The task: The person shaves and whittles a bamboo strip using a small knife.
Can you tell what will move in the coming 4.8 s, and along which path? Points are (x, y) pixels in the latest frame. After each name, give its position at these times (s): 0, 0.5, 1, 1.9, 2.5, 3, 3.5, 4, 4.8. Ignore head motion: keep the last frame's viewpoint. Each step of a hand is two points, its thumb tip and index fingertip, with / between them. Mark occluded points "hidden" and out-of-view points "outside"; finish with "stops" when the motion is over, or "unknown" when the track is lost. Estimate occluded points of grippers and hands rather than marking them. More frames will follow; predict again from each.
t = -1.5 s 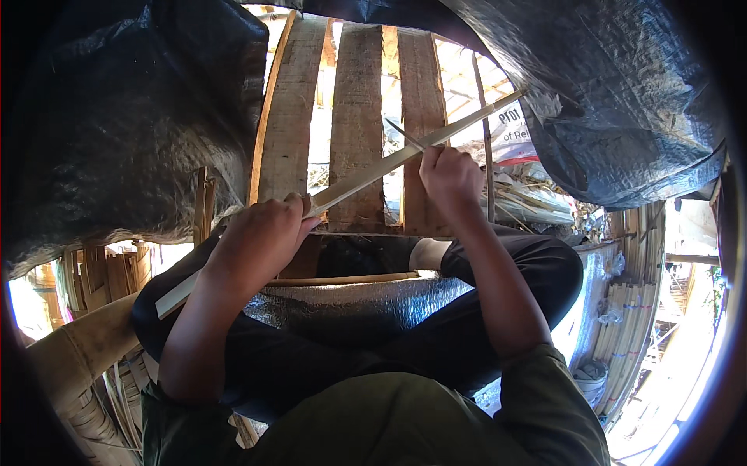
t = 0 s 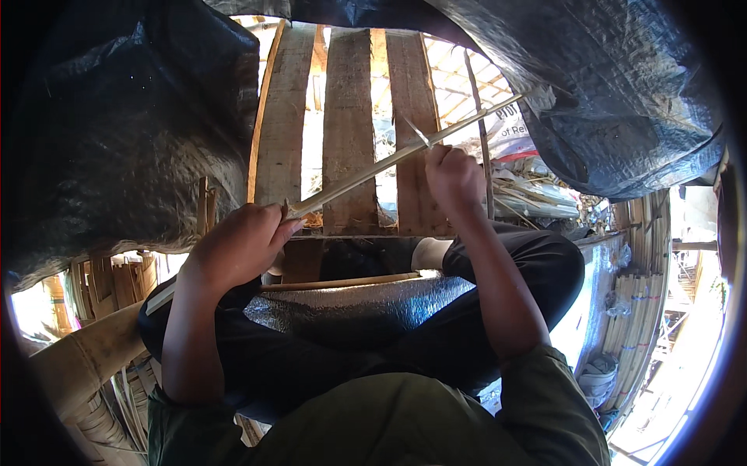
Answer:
long thin bamboo strip: (329, 195) (337, 196) (337, 200) (324, 169) (318, 187) (320, 195) (320, 192) (324, 196) (333, 187)
small knife with pink handle: (427, 142) (362, 182) (388, 170) (397, 133) (358, 151) (342, 171) (349, 185) (326, 195) (353, 166)
left hand: (295, 222)/(271, 234) (308, 214)/(281, 244) (319, 216)/(295, 243) (272, 216)/(251, 224) (288, 220)/(278, 227) (300, 223)/(283, 228) (296, 220)/(279, 228) (303, 223)/(286, 231) (302, 217)/(287, 233)
right hand: (435, 160)/(441, 168) (398, 180)/(403, 189) (401, 175)/(406, 183) (375, 139)/(383, 159) (362, 159)/(345, 179) (350, 175)/(343, 203) (361, 186)/(362, 218) (339, 210)/(356, 215) (355, 187)/(364, 185)

